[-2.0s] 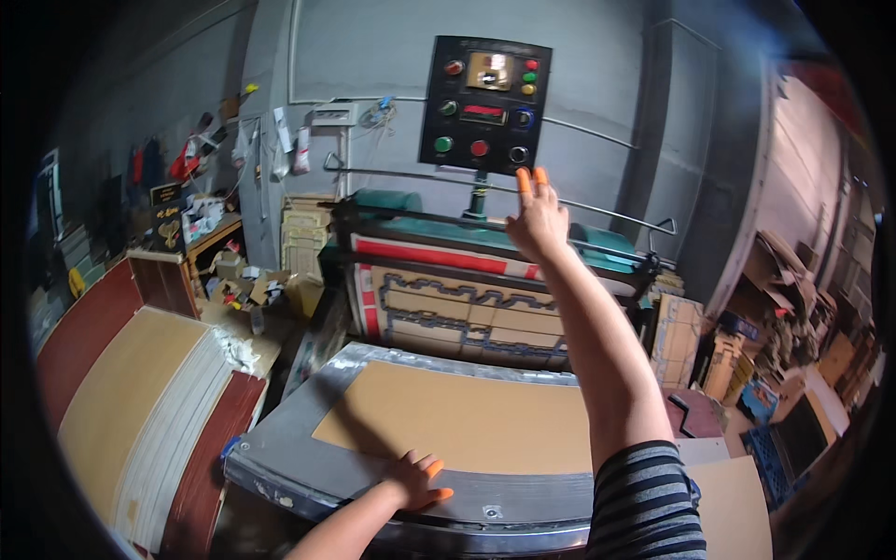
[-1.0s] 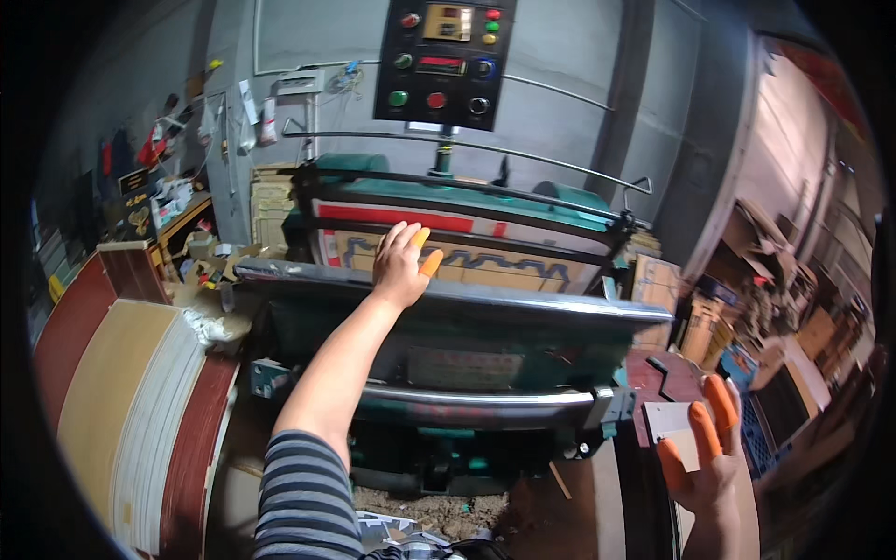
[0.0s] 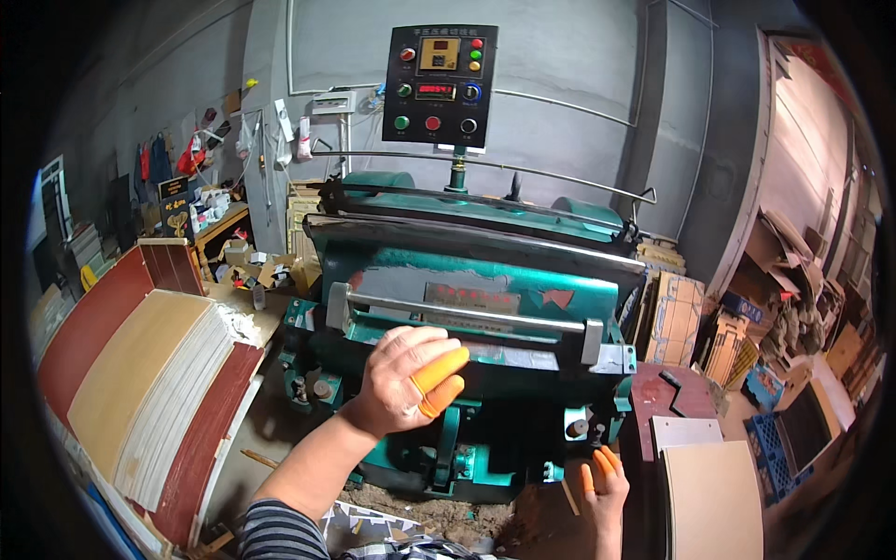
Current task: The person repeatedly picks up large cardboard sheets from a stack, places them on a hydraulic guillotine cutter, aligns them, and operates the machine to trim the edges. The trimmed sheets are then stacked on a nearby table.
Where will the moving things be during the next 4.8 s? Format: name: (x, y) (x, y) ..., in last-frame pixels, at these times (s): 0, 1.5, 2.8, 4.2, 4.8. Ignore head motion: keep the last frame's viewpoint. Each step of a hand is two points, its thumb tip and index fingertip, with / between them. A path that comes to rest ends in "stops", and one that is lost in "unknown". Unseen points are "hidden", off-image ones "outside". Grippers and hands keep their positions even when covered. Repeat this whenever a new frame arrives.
large tan cardboard sheet: hidden (319, 384) (133, 369) stops
large tan cardboard sheet: (714, 504) (714, 504) (714, 504) (487, 390) (439, 394)
left hand: (461, 379)/(460, 355) (205, 380)/(211, 379) (151, 360)/(144, 345) (369, 431)/(355, 383) (361, 431)/(351, 403)
right hand: (586, 469)/(598, 454) (417, 476)/(397, 443) (641, 536)/(655, 531) (555, 468)/(555, 446) (455, 456)/(475, 432)

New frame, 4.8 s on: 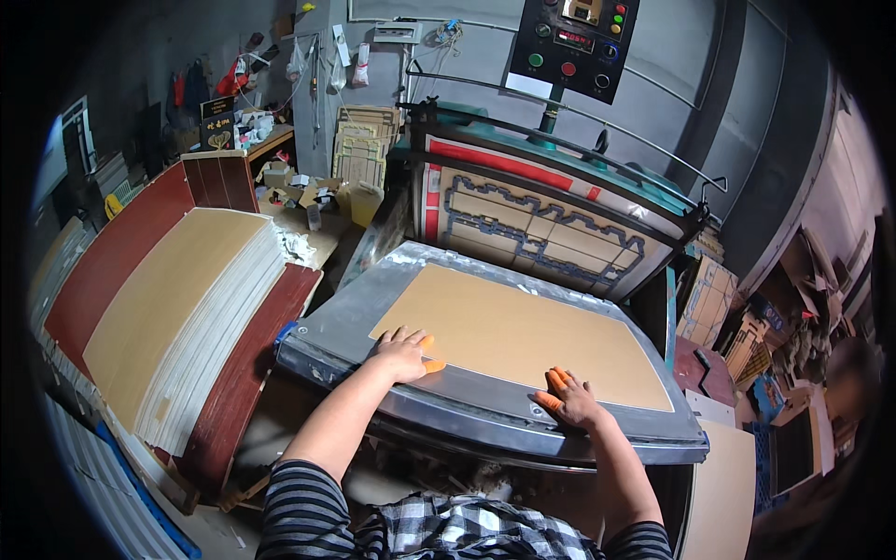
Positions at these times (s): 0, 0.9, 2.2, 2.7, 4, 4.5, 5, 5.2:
large tan cardboard sheet: (518, 333) (535, 326) (545, 291) hidden (529, 322) (488, 376) (353, 303) (140, 281)
left hand: (443, 365)/(429, 335) (478, 383)/(465, 351) (501, 283)/(494, 259) (580, 351)/(591, 338) (468, 319)/(458, 280) (399, 423)/(419, 399) (217, 298)/(233, 289) (60, 348)/(67, 313)
right hand: (536, 397)/(550, 375) (524, 383)/(538, 363) (677, 307)/(691, 264) (677, 452)/(698, 437) (663, 470)/(673, 459) (547, 466)/(568, 422) (465, 393)/(448, 360) (269, 321)/(235, 289)

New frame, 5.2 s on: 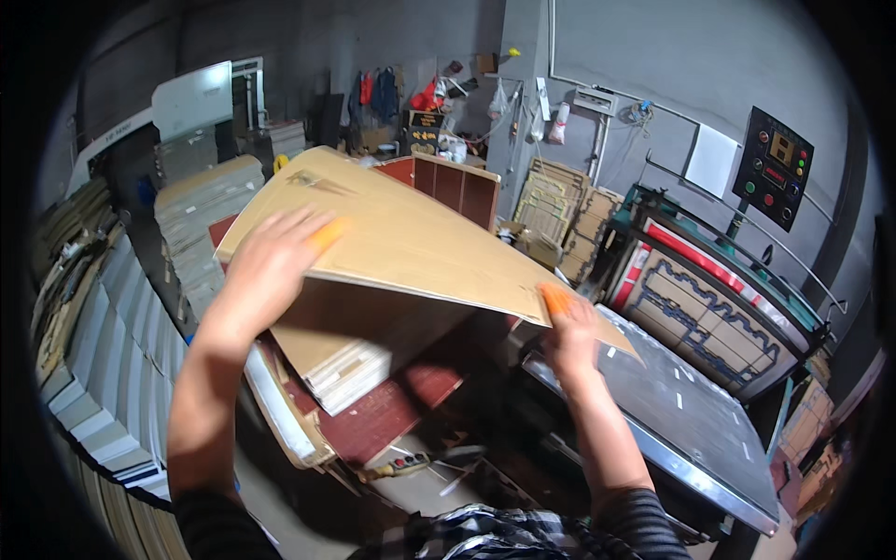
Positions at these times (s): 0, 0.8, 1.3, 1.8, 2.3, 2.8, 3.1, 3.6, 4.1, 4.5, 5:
large tan cardboard sheet: (413, 245) (410, 268) stops
large tan cardboard sheet: hidden hidden hidden hidden (769, 411) (691, 402) (686, 390) (697, 393) (698, 391) (693, 385) (693, 385)
left hand: (302, 256)/(340, 230) (354, 339)/(344, 309) (651, 364)/(664, 349) (699, 400)/(709, 387) (714, 411)/(736, 374) (629, 409)/(625, 391) (633, 404)/(623, 382) (640, 415)/(634, 388) (637, 418)/(631, 393) stops
right hand: (556, 328)/(544, 292) (607, 549)/(609, 543) unknown

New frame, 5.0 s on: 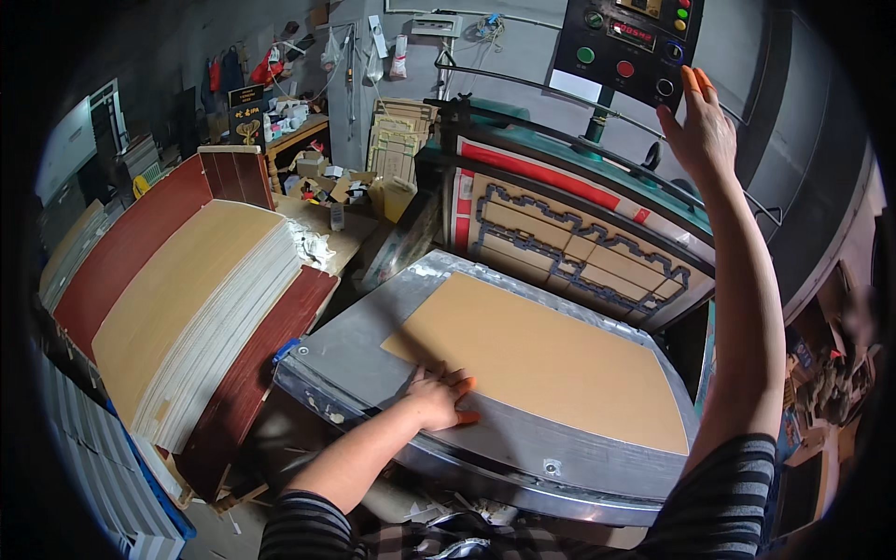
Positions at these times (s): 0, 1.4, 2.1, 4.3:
large tan cardboard sheet: (546, 357) hidden (553, 360) (172, 298)
left hand: (475, 418)/(466, 379) (616, 337)/(626, 313) (478, 364)/(466, 320) (203, 332)/(195, 307)
right hand: (663, 110)/(679, 73) (697, 492)/(713, 479) (658, 511)/(674, 496) outside

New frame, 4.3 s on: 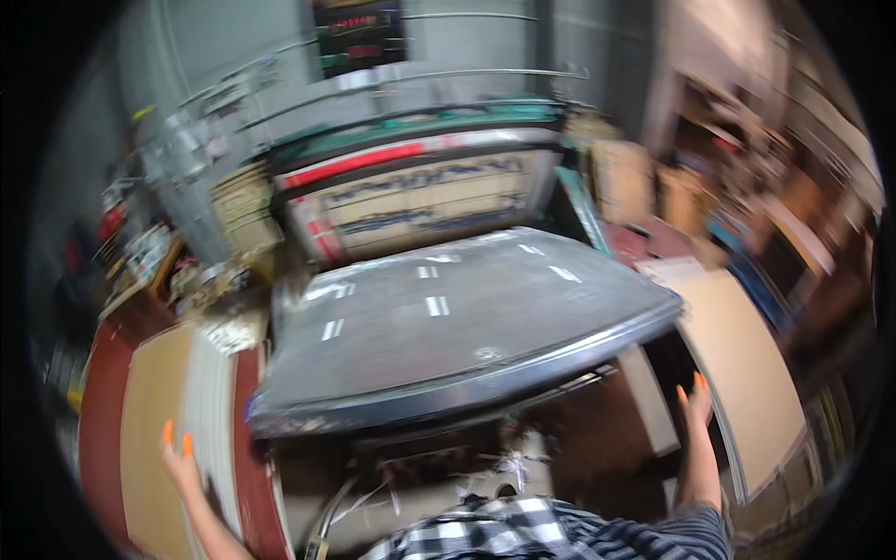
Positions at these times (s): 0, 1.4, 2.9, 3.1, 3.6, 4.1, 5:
large tan cardboard sheet: (739, 371) (502, 283) (448, 285) (451, 287) (455, 283) (439, 287) hidden
left hand: (191, 436)/(174, 420) (407, 329)/(381, 284) (420, 346)/(404, 327) (416, 353)/(399, 333) (417, 356)/(398, 335) (430, 356)/(412, 333) (405, 178)/(400, 160)
right hand: (684, 390)/(699, 377) (558, 325)/(550, 301) (458, 335)/(481, 309) (452, 340)/(476, 312) (449, 316)/(468, 290) (428, 67)/(421, 33) (669, 282)/(680, 249)

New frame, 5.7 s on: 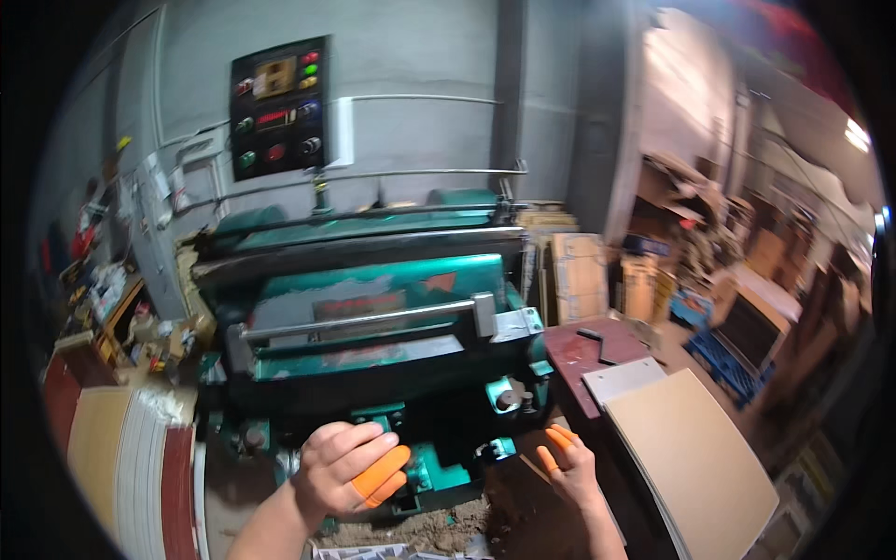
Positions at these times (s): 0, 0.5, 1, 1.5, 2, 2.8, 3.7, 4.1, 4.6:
large tan cardboard sheet: hidden hidden (357, 424) (342, 456) hidden (93, 457) stops
large tan cardboard sheet: (693, 462) (693, 462) (693, 462) (693, 462) (693, 462) (693, 462) (695, 447) (577, 346) (343, 422)
left hand: (400, 467)/(396, 456) (286, 342)/(273, 308) (331, 494)/(311, 464) (263, 495)/(269, 480) unknown
right hand: (542, 451)/(551, 432) (541, 452)/(547, 438) (454, 459)/(465, 428) (470, 505)/(455, 484) (156, 440)/(136, 418) outside (672, 492)/(688, 486) (667, 423)/(662, 403) (410, 482)/(419, 455)

